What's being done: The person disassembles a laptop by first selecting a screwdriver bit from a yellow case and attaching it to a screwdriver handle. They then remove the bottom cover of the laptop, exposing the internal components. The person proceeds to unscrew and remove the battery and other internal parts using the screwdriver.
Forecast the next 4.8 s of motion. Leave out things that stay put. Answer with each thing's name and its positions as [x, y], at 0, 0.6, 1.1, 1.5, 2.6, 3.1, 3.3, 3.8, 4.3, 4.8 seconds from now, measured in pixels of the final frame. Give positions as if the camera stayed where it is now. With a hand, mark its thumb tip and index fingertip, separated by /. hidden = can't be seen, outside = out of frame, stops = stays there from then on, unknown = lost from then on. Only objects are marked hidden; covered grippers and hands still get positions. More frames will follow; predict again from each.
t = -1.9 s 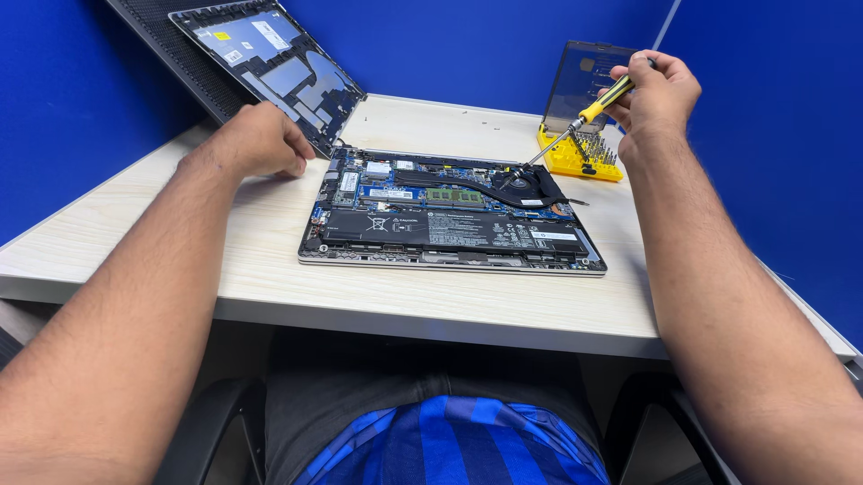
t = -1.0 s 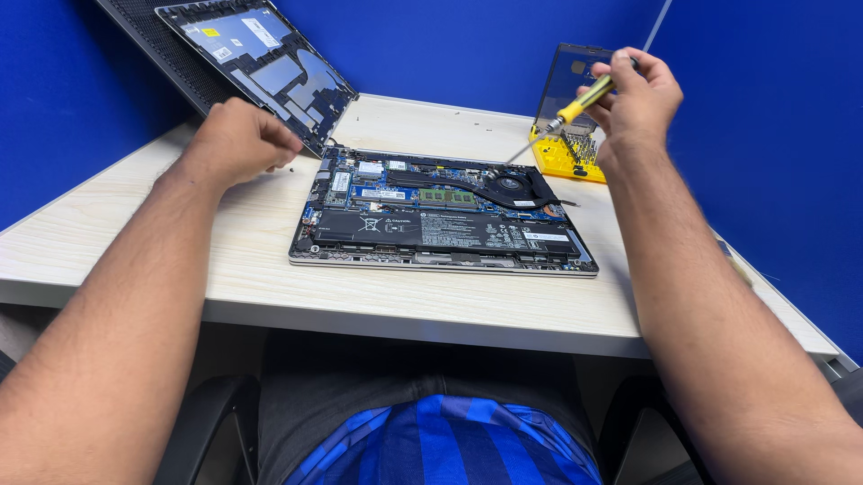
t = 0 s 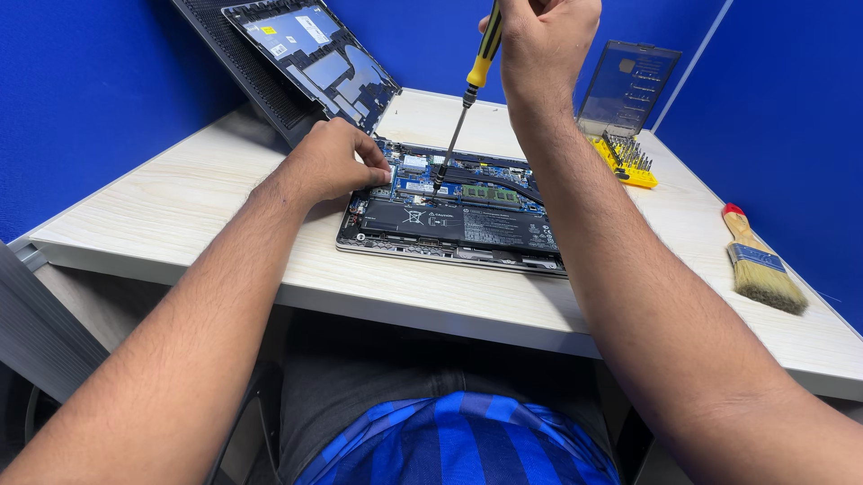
yellow and black screwdriver: [477, 75] [494, 74] [488, 75] [486, 78] [485, 82] [489, 79] stops
left hand: [390, 176]/[384, 168] [462, 167]/[469, 164] [461, 168]/[467, 166] [459, 171]/[466, 167] [481, 83]/[502, 80] [488, 103]/[500, 103] [480, 123]/[496, 123] [484, 137]/[487, 138] [480, 154]/[480, 145] [483, 155]/[480, 145]
right hand: outside/[501, 4] outside/[507, 3] [489, 21]/outside [484, 22]/outside [496, 7]/outside outside [506, 3]/outside [489, 8]/outside [494, 6]/outside [497, 7]/outside

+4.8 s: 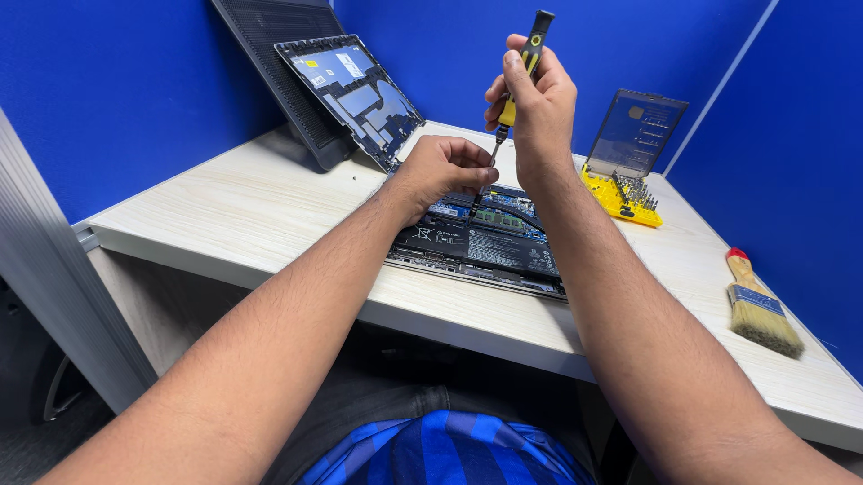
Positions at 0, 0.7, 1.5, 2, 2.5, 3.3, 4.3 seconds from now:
yellow and black screwdriver: [507, 116] [504, 115] [504, 113] [506, 112] [501, 115] [506, 113] [546, 97]
left hand: [494, 175]/[492, 167] [492, 168]/[494, 163] [491, 168]/[491, 159] [486, 179]/[482, 174] [485, 184]/[481, 178] [484, 180]/[480, 177] [361, 170]/[365, 165]
right hand: [512, 54]/[507, 45] [508, 57]/[503, 46] [508, 63]/[499, 57] [514, 61]/[504, 60] [506, 65]/[498, 63] [513, 62]/[505, 59] [568, 44]/[553, 53]

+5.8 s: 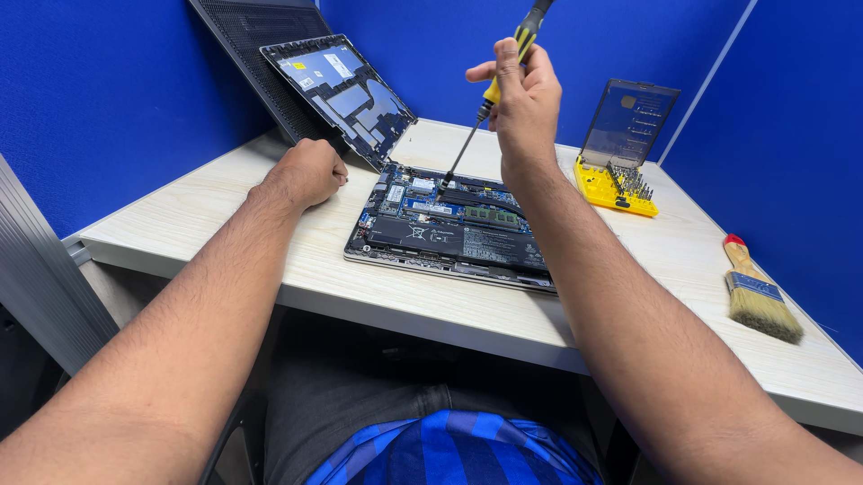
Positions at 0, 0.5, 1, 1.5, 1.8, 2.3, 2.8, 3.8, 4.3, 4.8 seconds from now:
yellow and black screwdriver: [492, 93] [397, 100] [382, 101] [372, 102] [378, 102] [377, 100] [369, 99] [366, 87] [387, 97] [375, 92]
left hand: [339, 180]/[345, 180] [374, 176]/[384, 168] [364, 189]/[377, 179] [367, 186]/[379, 179] [372, 183]/[387, 180] [370, 189]/[385, 188] [374, 193]/[381, 192] [374, 204]/[380, 189] [373, 208]/[372, 190] [365, 199]/[371, 184]
right hand: [505, 39]/[496, 55] [391, 46]/[388, 52] [371, 50]/[369, 55] [364, 57]/[353, 52] [375, 61]/[361, 47] [382, 60]/[351, 51] [348, 85]/[356, 83] [354, 91]/[360, 64] [358, 94]/[354, 79] [355, 86]/[341, 96]

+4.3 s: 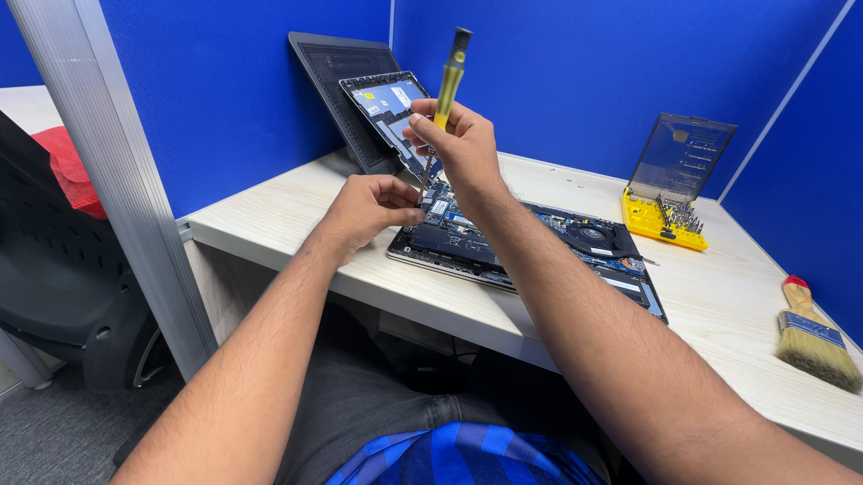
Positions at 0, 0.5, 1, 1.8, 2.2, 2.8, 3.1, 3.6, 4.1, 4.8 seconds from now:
yellow and black screwdriver: [440, 123] [431, 119] [432, 122] [430, 113] [461, 100] [507, 96] [532, 99] [535, 110] [522, 113] [557, 147]
left hand: [420, 217]/[421, 202] [414, 209]/[421, 197] [418, 209]/[421, 198] [411, 190]/[415, 189] [421, 217]/[416, 208] [392, 199]/[395, 192] [402, 199]/[406, 191] [401, 200]/[405, 194] [411, 195]/[413, 188] [544, 224]/[545, 222]
right hand: [416, 120]/[414, 108] [414, 113]/[402, 122] [413, 122]/[413, 125] [414, 121]/[415, 125] [442, 103]/[442, 108] [489, 96]/[490, 105] [513, 98]/[515, 105] [516, 111]/[517, 117] [507, 117]/[504, 118] [544, 158]/[550, 138]

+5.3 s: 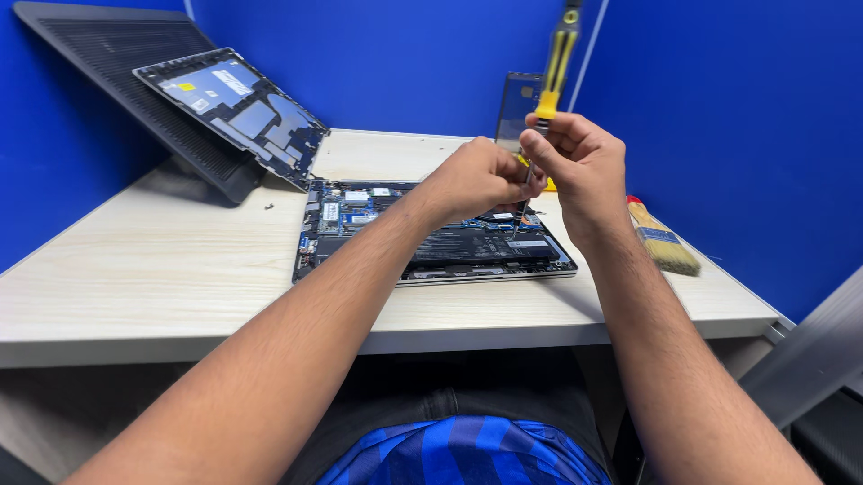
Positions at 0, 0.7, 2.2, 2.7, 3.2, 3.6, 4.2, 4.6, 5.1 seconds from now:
yellow and black screwdriver: [545, 110] [566, 119] [462, 200] [439, 210] [442, 210] [443, 216] [446, 212] [391, 168] [403, 104]
black laptop battery: [448, 247] [448, 247] [432, 231] [428, 234] stops
left hand: [536, 189]/[534, 194] [547, 195]/[554, 200] [385, 276]/[387, 211] [344, 268]/[334, 212] [341, 270]/[329, 227] [344, 265]/[332, 227] [344, 252]/[333, 225] [357, 222]/[363, 212] [379, 198]/[382, 184]
right hand: [528, 136]/[528, 122] [551, 145]/[550, 136] [478, 261]/[458, 220] [480, 255]/[453, 207] [476, 258]/[457, 204] [476, 259]/[459, 207] [471, 244]/[464, 210] [407, 188]/[409, 178] [393, 105]/[393, 148]

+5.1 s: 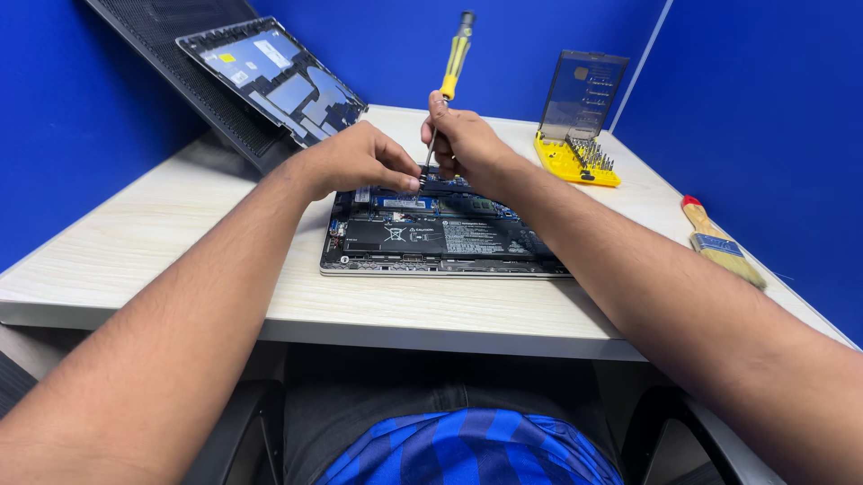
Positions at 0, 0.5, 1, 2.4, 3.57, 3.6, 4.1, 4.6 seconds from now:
yellow and black screwdriver: [446, 90] [437, 94] [437, 101] [450, 96] [379, 158] [379, 158] [378, 162] [373, 165]
left hand: [412, 190]/[416, 175] [404, 193]/[406, 180] [407, 193]/[407, 183] [407, 196]/[407, 188] [386, 211]/[397, 201] stops
right hand: [436, 91]/[432, 138] [420, 130]/[418, 145] [420, 136]/[416, 150] [427, 130]/[423, 146] [407, 217]/[413, 208] stops

